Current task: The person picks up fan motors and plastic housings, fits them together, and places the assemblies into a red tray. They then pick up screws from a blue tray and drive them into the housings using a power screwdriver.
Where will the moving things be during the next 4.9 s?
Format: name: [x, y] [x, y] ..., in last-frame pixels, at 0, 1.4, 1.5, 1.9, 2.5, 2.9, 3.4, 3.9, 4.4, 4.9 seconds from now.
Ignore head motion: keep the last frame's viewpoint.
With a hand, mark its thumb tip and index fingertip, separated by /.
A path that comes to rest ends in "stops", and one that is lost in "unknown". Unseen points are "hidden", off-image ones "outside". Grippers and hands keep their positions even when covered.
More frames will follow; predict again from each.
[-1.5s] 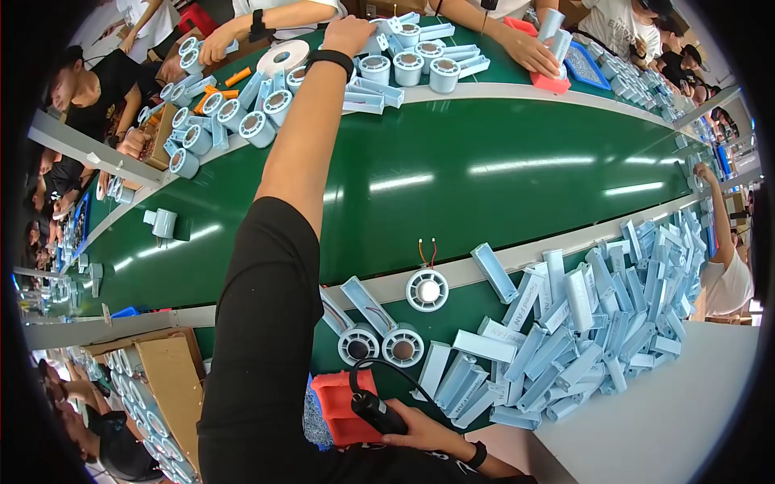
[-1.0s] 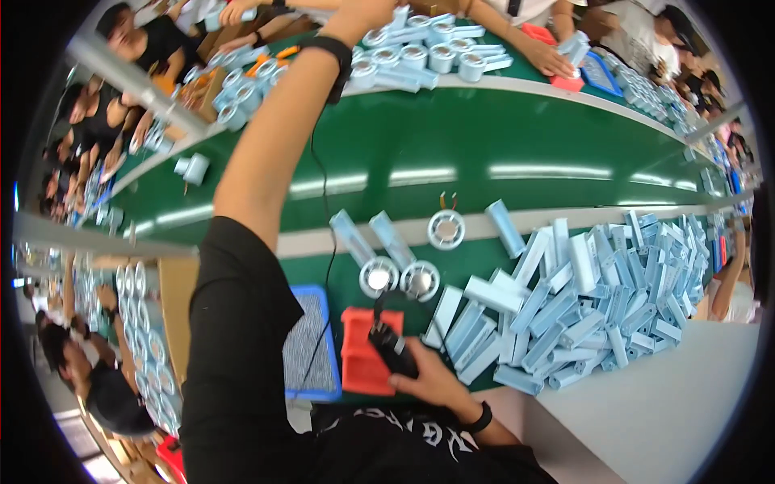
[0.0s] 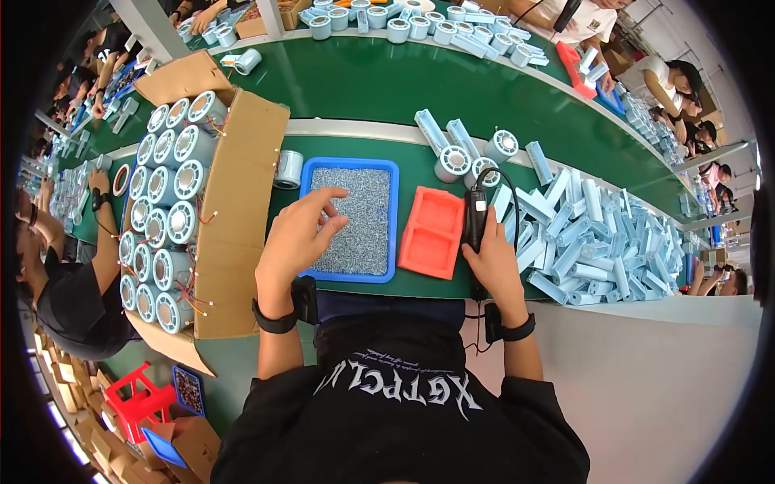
black power screwdriver: [476, 224] [464, 243] [471, 249] stops
light blue fan motor with handle housing: [443, 148] [443, 148] [435, 138] [445, 142] [443, 134] [428, 181] [436, 200] [438, 199] [431, 204] [431, 204]
light blue fan motor with handle housing: [472, 157] [472, 157] [472, 157] [472, 143] [445, 213] [433, 235] [429, 241] [430, 251] stops
left hand: [347, 223]/[344, 196] [458, 190]/[446, 155] [458, 174]/[447, 142] [452, 180]/[449, 152] [449, 162]/[445, 148] [421, 214]/[414, 193] [418, 228]/[430, 194] [427, 227]/[432, 191] [384, 230]/[385, 207] [386, 247]/[386, 233]
right hand: [470, 244]/[497, 203] [462, 253]/[469, 211] [475, 231]/[484, 194] [471, 172]/[479, 156] [421, 249]/[444, 227] [411, 273]/[426, 247] [430, 273]/[410, 251] [497, 329]/[466, 300] [580, 483]/outside [608, 482]/outside

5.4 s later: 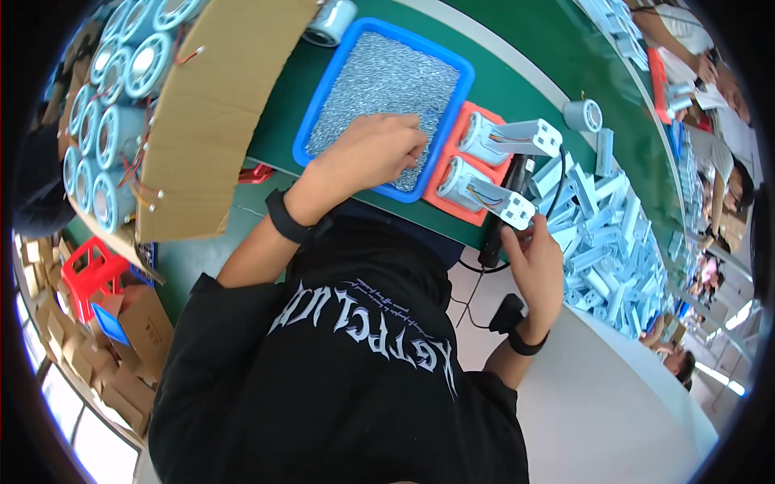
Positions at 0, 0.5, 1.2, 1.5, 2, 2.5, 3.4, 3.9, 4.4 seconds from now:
black power screwdriver: [499, 230] [587, 253] [674, 374] [661, 335] [655, 309] [634, 282] [621, 285] [613, 288] [629, 304]
light blue fan motor with handle housing: [480, 194] [480, 194] [487, 203] [488, 211] [489, 211] [480, 205] [488, 211] [489, 219] [493, 213]
left hand: [411, 159]/[410, 152] [421, 158]/[421, 152] [472, 198]/[484, 192] [474, 201]/[485, 194] [480, 206]/[488, 201] [393, 167]/[399, 163] [463, 193]/[464, 184] stops
right hand: [506, 230]/[527, 222] [562, 270]/[573, 237] [688, 445]/[699, 421] [685, 421]/[704, 389] [694, 398]/[726, 340] [657, 370]/[711, 331] [665, 361]/[700, 343] [632, 417]/[683, 359] [660, 399]/[701, 348]

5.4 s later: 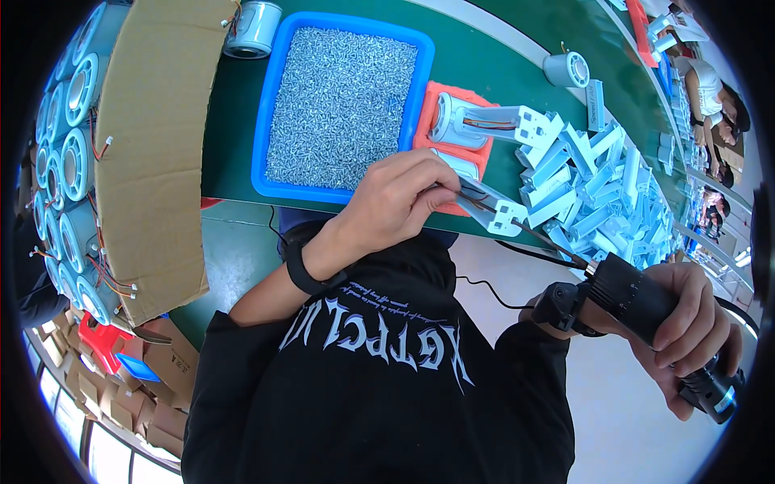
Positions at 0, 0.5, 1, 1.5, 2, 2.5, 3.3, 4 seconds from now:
black power screwdriver: [656, 324] [655, 322] [635, 328] [629, 320] [631, 305] [653, 336] [638, 327] [631, 328]
left hand: [447, 193]/[447, 185] [449, 195]/[451, 187] [382, 174]/[381, 162] [382, 164]/[377, 160] [440, 170]/[447, 159] [439, 175]/[445, 166] [383, 157]/[389, 138] [429, 169]/[431, 161]
right hand: [676, 416]/[720, 371] [675, 416]/[719, 371] [653, 422]/[711, 396] [656, 388]/[712, 387] [643, 411]/[712, 365] [673, 418]/[713, 389] [660, 430]/[709, 390] [646, 430]/[696, 385]

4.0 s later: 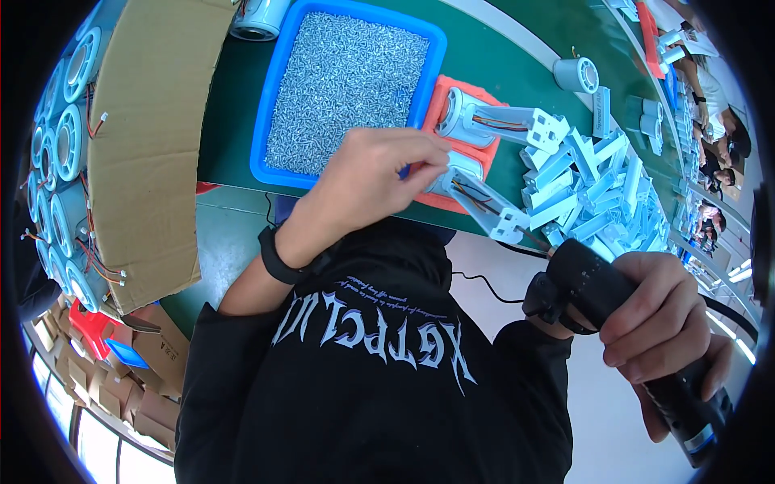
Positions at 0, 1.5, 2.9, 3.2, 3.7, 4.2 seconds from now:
black power screwdriver: [632, 336] [703, 275] [682, 255] [683, 253] [688, 226] [703, 257]
light blue fan motor with handle housing: [493, 122] [508, 135] [491, 132] [498, 137] [498, 140] [495, 128]
left hand: [434, 163]/[437, 156] [488, 137]/[500, 125] [406, 119]/[411, 114] [465, 130]/[473, 123] [466, 132]/[475, 120] [471, 131]/[485, 122]

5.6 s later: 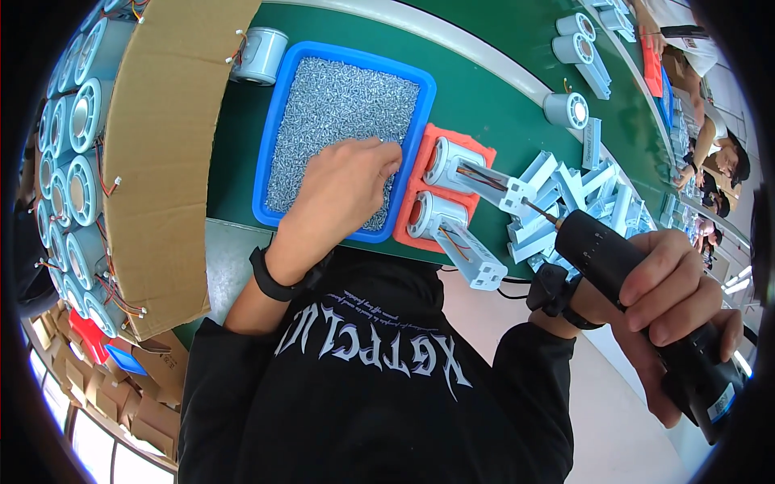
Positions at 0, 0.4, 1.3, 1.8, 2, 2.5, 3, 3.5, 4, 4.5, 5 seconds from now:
black power screwdriver: [642, 302] [642, 298] [651, 262] [666, 288] [660, 285] [658, 281] [660, 266] [646, 295] [632, 301] [697, 350] [479, 188]
light blue fan motor with handle housing: [473, 174] [473, 174] [485, 174] [482, 175] [479, 174] [481, 176] [474, 175] [476, 177] [480, 188] [478, 179] [453, 152]
light blue fan motor with handle housing: [453, 237] [453, 237] [453, 237] [453, 237] [453, 237] [453, 237] [453, 237] [453, 237] [453, 237] [453, 237] [454, 202]
left hand: [389, 169]/[386, 166] [417, 174]/[416, 171] [450, 172]/[452, 169] [450, 170]/[453, 164] [448, 169]/[451, 163] [451, 170]/[453, 166] [436, 171]/[436, 166] [431, 171]/[433, 143] [443, 186]/[468, 159] [449, 188]/[465, 158] [444, 218]/[448, 173]
right hand: [643, 436]/[719, 357] [641, 438]/[720, 360] [673, 398]/[726, 296] [699, 392]/[728, 332] [692, 391]/[722, 329] [688, 386]/[721, 320] [692, 363]/[723, 289] [662, 420]/[712, 352] [651, 418]/[698, 359] unknown

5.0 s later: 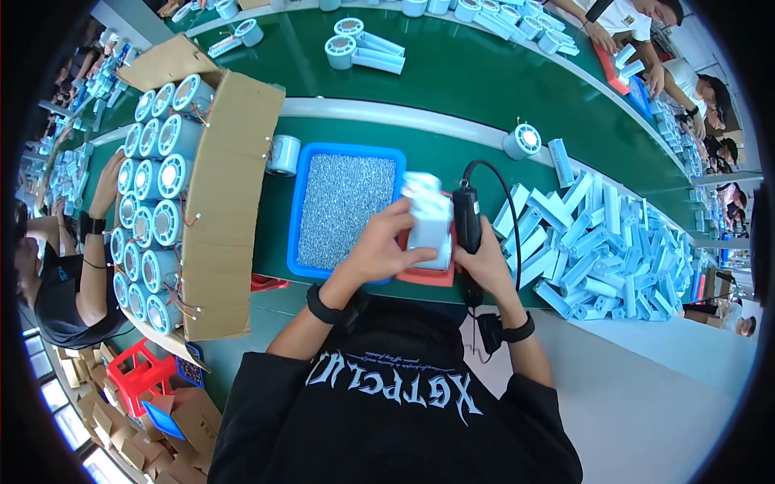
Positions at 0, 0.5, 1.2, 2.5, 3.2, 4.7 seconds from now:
black power screwdriver: [467, 232] [453, 233] [436, 254] [465, 231] [480, 222] [474, 244]
light blue fan motor with handle housing: [423, 200] [475, 58] outside hidden hidden hidden
light blue fan motor with handle housing: [430, 236] [498, 76] [524, 1] hidden hidden hidden
light blue round fan motor: [522, 142] [522, 142] [522, 142] [522, 142] [522, 142] [433, 218]
light blue round fan motor: [282, 154] [282, 154] [282, 154] [282, 154] [282, 154] [441, 263]
left hand: [430, 252]/[427, 218] outside [510, 3]/[524, 2] outside [300, 217]/[282, 192] [436, 288]/[441, 277]
right hand: [455, 248]/[465, 227] [445, 254]/[462, 230] [432, 276]/[444, 248] [452, 248]/[471, 224] [487, 214]/[503, 183] [442, 236]/[437, 209]

